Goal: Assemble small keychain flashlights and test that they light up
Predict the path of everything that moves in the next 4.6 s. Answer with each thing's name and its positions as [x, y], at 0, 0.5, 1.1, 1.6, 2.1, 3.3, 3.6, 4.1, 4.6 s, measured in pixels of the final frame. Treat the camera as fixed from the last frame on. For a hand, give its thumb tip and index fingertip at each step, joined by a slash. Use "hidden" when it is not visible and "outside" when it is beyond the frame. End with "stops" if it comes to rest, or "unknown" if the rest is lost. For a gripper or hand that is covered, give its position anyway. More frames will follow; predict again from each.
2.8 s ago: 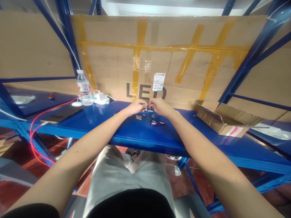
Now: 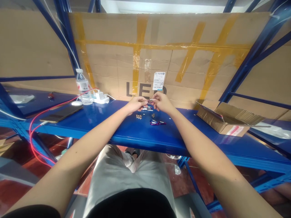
purple keychain flashlight: [150, 101] [148, 103] [144, 103] [140, 107] stops
left hand: [147, 103]/[148, 103] [147, 104]/[148, 102] [137, 86]/[148, 93] [133, 87]/[148, 94] stops
right hand: [152, 100]/[153, 99] [150, 101]/[149, 101] [145, 106]/[146, 106] [141, 108]/[137, 110] [143, 107]/[137, 107] stops

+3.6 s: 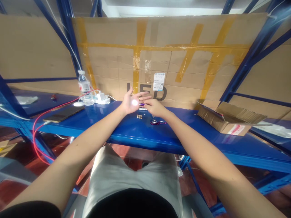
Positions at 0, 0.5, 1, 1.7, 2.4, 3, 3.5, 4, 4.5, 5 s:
left hand: [133, 86]/[149, 92] [134, 87]/[148, 92] [134, 86]/[148, 93] [135, 86]/[150, 94] [147, 99]/[146, 101] [142, 107]/[142, 107] [140, 109]/[140, 110] [141, 111]/[141, 110] [141, 110]/[141, 110] [137, 105]/[136, 106]
right hand: [143, 105]/[138, 106] [144, 106]/[137, 106] [143, 106]/[137, 106] [146, 105]/[138, 105] [146, 104]/[146, 104] [153, 108]/[150, 107] [151, 110]/[152, 113] [152, 111]/[151, 111] [153, 111]/[151, 112] [154, 109]/[153, 109]

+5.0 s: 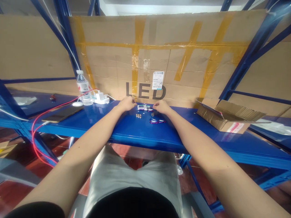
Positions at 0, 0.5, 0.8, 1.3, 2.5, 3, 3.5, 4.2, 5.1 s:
purple flashlight body: hidden hidden hidden [125, 112] [148, 101] [147, 104] stops
left hand: [136, 104]/[135, 105] [126, 112]/[123, 110] [126, 112]/[124, 111] [130, 113]/[127, 112] [138, 108]/[138, 106] [135, 114]/[136, 114] [133, 115]/[133, 113] [134, 114]/[135, 113] [145, 106]/[147, 107]
right hand: [153, 108]/[152, 108] [153, 108]/[152, 109] [153, 108]/[152, 110] [153, 109]/[152, 110] [148, 105]/[147, 107] [147, 107]/[149, 109] [145, 107]/[144, 108] [143, 110]/[144, 109] [146, 108]/[147, 108]

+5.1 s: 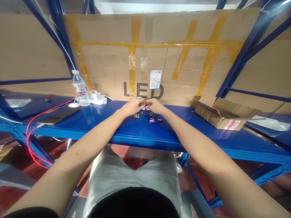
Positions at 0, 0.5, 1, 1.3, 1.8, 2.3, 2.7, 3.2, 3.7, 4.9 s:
left hand: [143, 105]/[145, 106] [144, 105]/[147, 104] [144, 105]/[147, 105] [145, 105]/[145, 107] [143, 104]/[145, 105] [137, 113]/[137, 114] [134, 114]/[136, 114] [133, 115]/[134, 114] [129, 114]/[133, 113] [131, 114]/[133, 113]

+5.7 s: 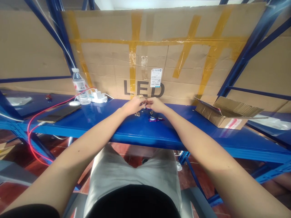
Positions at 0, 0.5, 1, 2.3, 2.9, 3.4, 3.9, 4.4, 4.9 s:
left hand: [145, 104]/[147, 106] [143, 103]/[146, 102] [143, 105]/[147, 106] [136, 115]/[136, 114] [133, 115]/[134, 114] [133, 115]/[135, 113] [132, 115]/[133, 113] [141, 105]/[141, 104] [142, 106]/[143, 107]
right hand: [146, 107]/[145, 106] [146, 106]/[144, 105] [146, 107]/[147, 106] [142, 111]/[144, 108] stops

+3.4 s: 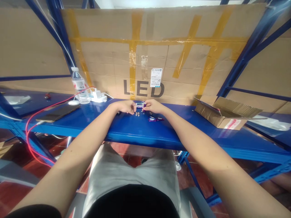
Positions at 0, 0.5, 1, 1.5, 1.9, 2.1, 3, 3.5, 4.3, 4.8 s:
purple flashlight body: [144, 107] [143, 107] [142, 107] [143, 108] [143, 107] [143, 107] [139, 102] [137, 101] [136, 96] [137, 102]
left hand: [132, 115]/[135, 113] [131, 115]/[133, 113] [141, 105]/[140, 104] [142, 106]/[143, 107] [141, 106]/[143, 106] [141, 107]/[143, 107] [140, 98]/[138, 97] [138, 97]/[136, 95] [135, 94]/[133, 88] [139, 97]/[138, 92]
right hand: [142, 110]/[143, 108] [142, 111]/[143, 108] [142, 111]/[143, 108] [142, 111]/[144, 109] [142, 111]/[144, 108] [141, 111]/[145, 108] [149, 105]/[151, 104] [151, 114]/[152, 110] [146, 107]/[148, 106] [140, 109]/[143, 107]

